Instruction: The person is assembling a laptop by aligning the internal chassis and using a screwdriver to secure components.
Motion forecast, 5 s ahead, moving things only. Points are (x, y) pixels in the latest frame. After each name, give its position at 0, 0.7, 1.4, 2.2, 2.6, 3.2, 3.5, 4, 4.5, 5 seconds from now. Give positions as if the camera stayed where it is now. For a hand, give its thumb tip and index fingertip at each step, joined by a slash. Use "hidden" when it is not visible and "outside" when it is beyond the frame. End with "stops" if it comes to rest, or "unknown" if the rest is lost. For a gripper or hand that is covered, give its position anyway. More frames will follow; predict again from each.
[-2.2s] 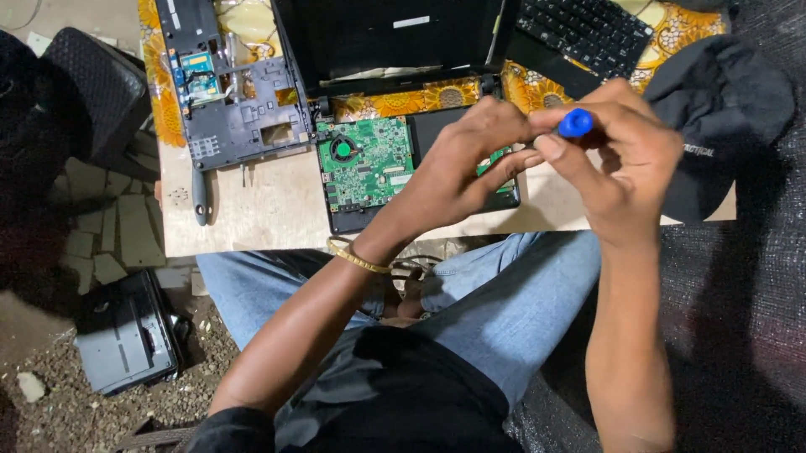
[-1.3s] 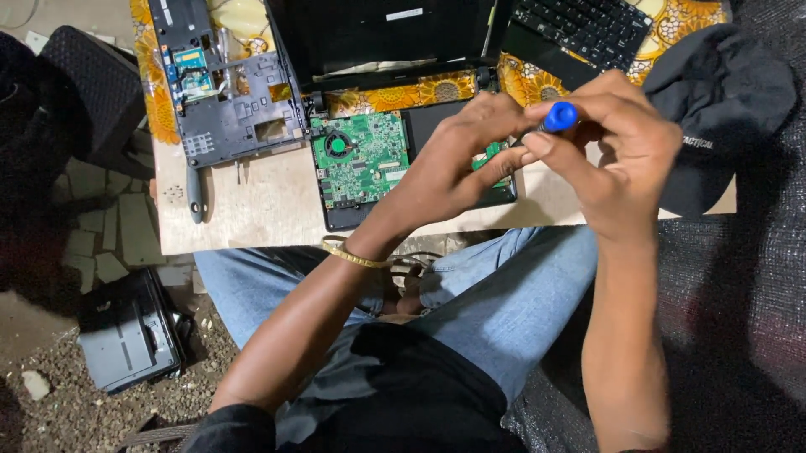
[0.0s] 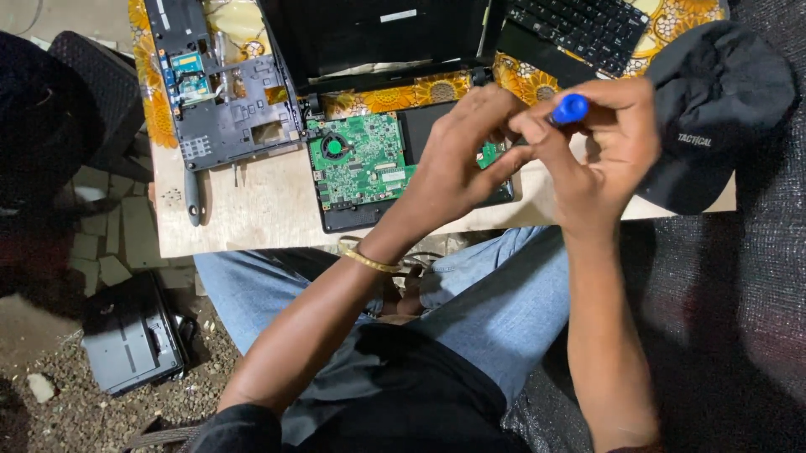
blue-capped black screwdriver: (554, 117) (535, 113) (545, 115) (521, 126) (513, 122) (518, 104) (541, 110) stops
left hand: (530, 152)/(520, 126) (522, 155)/(525, 122) (527, 160)/(526, 94) (533, 149)/(536, 143) (537, 132)/(523, 83) (506, 142)/(517, 95) (522, 151)/(520, 124) (514, 164)/(533, 108) (528, 159)/(536, 104) (523, 154)/(533, 101)
right hand: (528, 118)/(581, 92) (516, 130)/(514, 101) (528, 117)/(559, 101) (547, 114)/(537, 49) (541, 69)/(513, 61) (496, 111)/(516, 70) (507, 99)/(555, 96) (509, 120)/(538, 90) (519, 113)/(560, 83) (521, 110)/(559, 82)

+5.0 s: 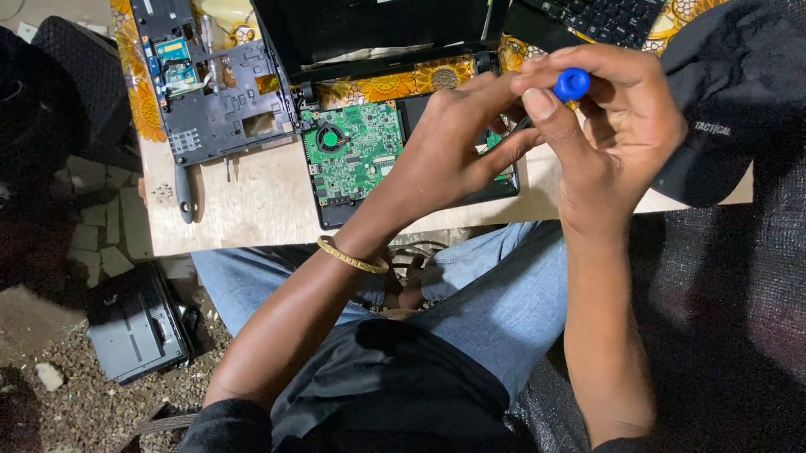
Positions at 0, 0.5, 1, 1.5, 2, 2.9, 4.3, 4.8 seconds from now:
blue-capped black screwdriver: (552, 99) (544, 108) (525, 129) (527, 139) (577, 98) (543, 98) (529, 121) (526, 111)
left hand: (532, 142)/(542, 84) (523, 162)/(529, 99) (532, 152)/(547, 126) (537, 149)/(526, 106) (535, 141)/(542, 122) (521, 139)/(526, 124) (536, 150)/(538, 107) (528, 142)/(531, 100)
right hand: (529, 95)/(571, 61) (517, 114)/(537, 78) (581, 122)/(569, 25) (638, 42)/(562, 89) (617, 26)/(567, 87) (588, 57)/(542, 76) (535, 109)/(590, 61) (532, 102)/(581, 29)

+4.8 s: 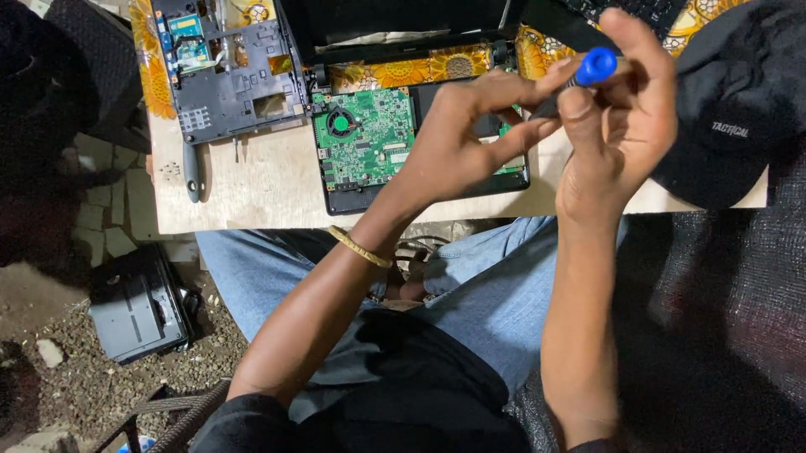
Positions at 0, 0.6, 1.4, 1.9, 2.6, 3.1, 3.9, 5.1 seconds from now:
blue-capped black screwdriver: (549, 106) (556, 111) (555, 108) (526, 102) (541, 103) (556, 107) (547, 116) (566, 109)
left hand: (548, 138)/(555, 95) (546, 140)/(553, 108) (545, 137)/(551, 104) (517, 131)/(527, 114) (538, 138)/(523, 103) (539, 140)/(537, 105) (550, 134)/(545, 106) (551, 144)/(547, 106)
right hand: (558, 96)/(615, 23) (554, 98)/(581, 75) (553, 93)/(582, 67) (526, 96)/(550, 57) (533, 102)/(575, 68) (525, 100)/(588, 65) (543, 113)/(597, 74) (534, 108)/(594, 100)

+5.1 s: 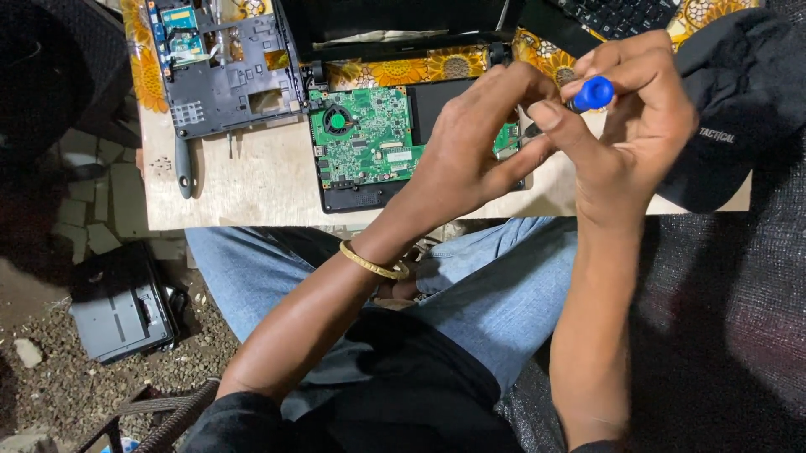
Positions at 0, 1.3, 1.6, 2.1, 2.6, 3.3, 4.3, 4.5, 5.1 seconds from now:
blue-capped black screwdriver: (567, 107) (456, 42) (201, 166) (226, 250) (231, 247) (148, 251) (168, 246) (258, 269) (216, 240)
left hand: (552, 142)/(549, 103) (488, 93)/(488, 65) (225, 166)/(226, 167) (209, 239)/(206, 237) (214, 234)/(215, 232) (104, 247)/(111, 243) (59, 282)/(29, 259) (183, 317)/(162, 307) (116, 288)/(81, 270)
right hand: (535, 106)/(594, 99) (618, 93)/(629, 58) (602, 99)/(610, 92) (612, 66)/(618, 61) (612, 65)/(613, 63) (478, 96)/(479, 83) (396, 178)/(390, 182) (403, 167)/(396, 172) (397, 156)/(372, 159)

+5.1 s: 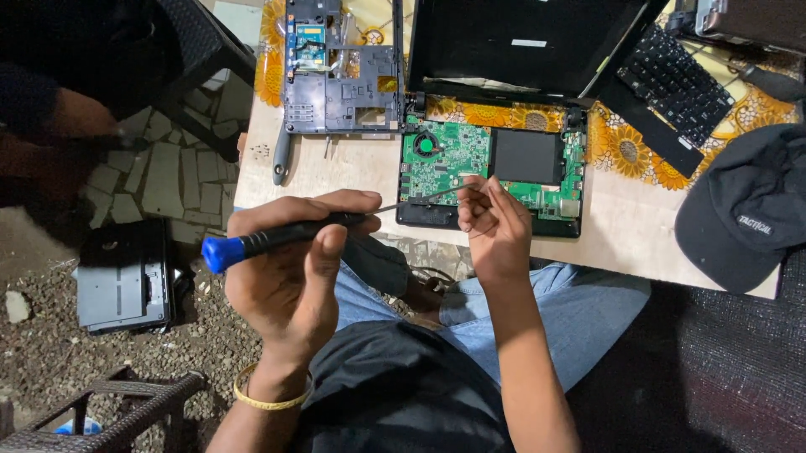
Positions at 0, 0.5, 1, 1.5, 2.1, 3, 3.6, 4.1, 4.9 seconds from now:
blue-capped black screwdriver: (355, 216) (330, 134) (366, 104) (384, 131) (328, 173) stops
left hand: (338, 230)/(310, 208) (337, 137)/(312, 121) (387, 106)/(373, 90) (405, 135)/(390, 114) (335, 173)/(320, 157) (335, 177)/(322, 162) (331, 174)/(316, 161) stops
right hand: (496, 183)/(470, 181) (467, 191)/(467, 178) (462, 196)/(462, 184) (460, 197)/(459, 192) stops

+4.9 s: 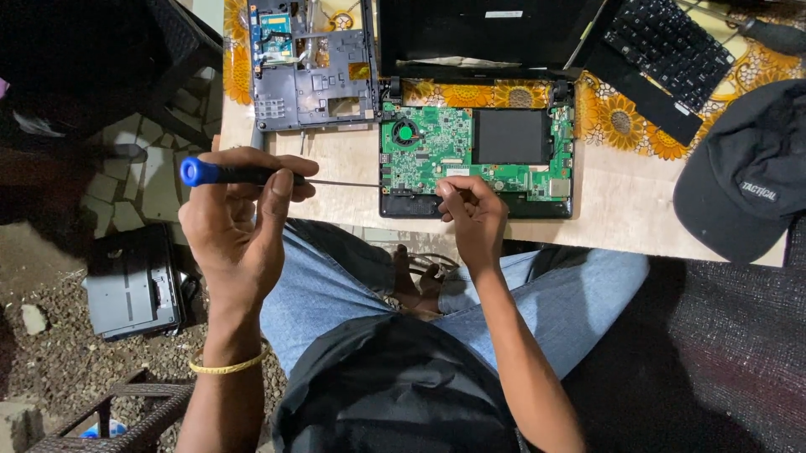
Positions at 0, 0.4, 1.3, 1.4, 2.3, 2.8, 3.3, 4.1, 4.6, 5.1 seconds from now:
blue-capped black screwdriver: (290, 179) (276, 180) (307, 177) (292, 190) (211, 215) (268, 196) (300, 200) stops
dark gray laptop palmrest cover: (310, 42) (310, 42) (310, 42) (310, 42) (310, 42) (310, 42) (310, 42) (311, 39) outside (581, 98)
left hand: (291, 176)/(272, 162) (283, 175)/(264, 166) (250, 183)/(228, 165) (239, 190)/(217, 176) (186, 217)/(180, 211) (269, 210)/(273, 195) (296, 201)/(317, 205) (256, 84)/(254, 93) (131, 10)/outside (423, 126)/(441, 99)
right hand: (441, 190)/(442, 185) (439, 192)/(440, 188) (534, 166)/(532, 157) (602, 167)/(608, 152) (655, 173)/(669, 157) (654, 177)/(664, 166) (651, 179)/(659, 171) (646, 182)/(653, 174) (650, 177)/(657, 170) (646, 172)/(650, 169)

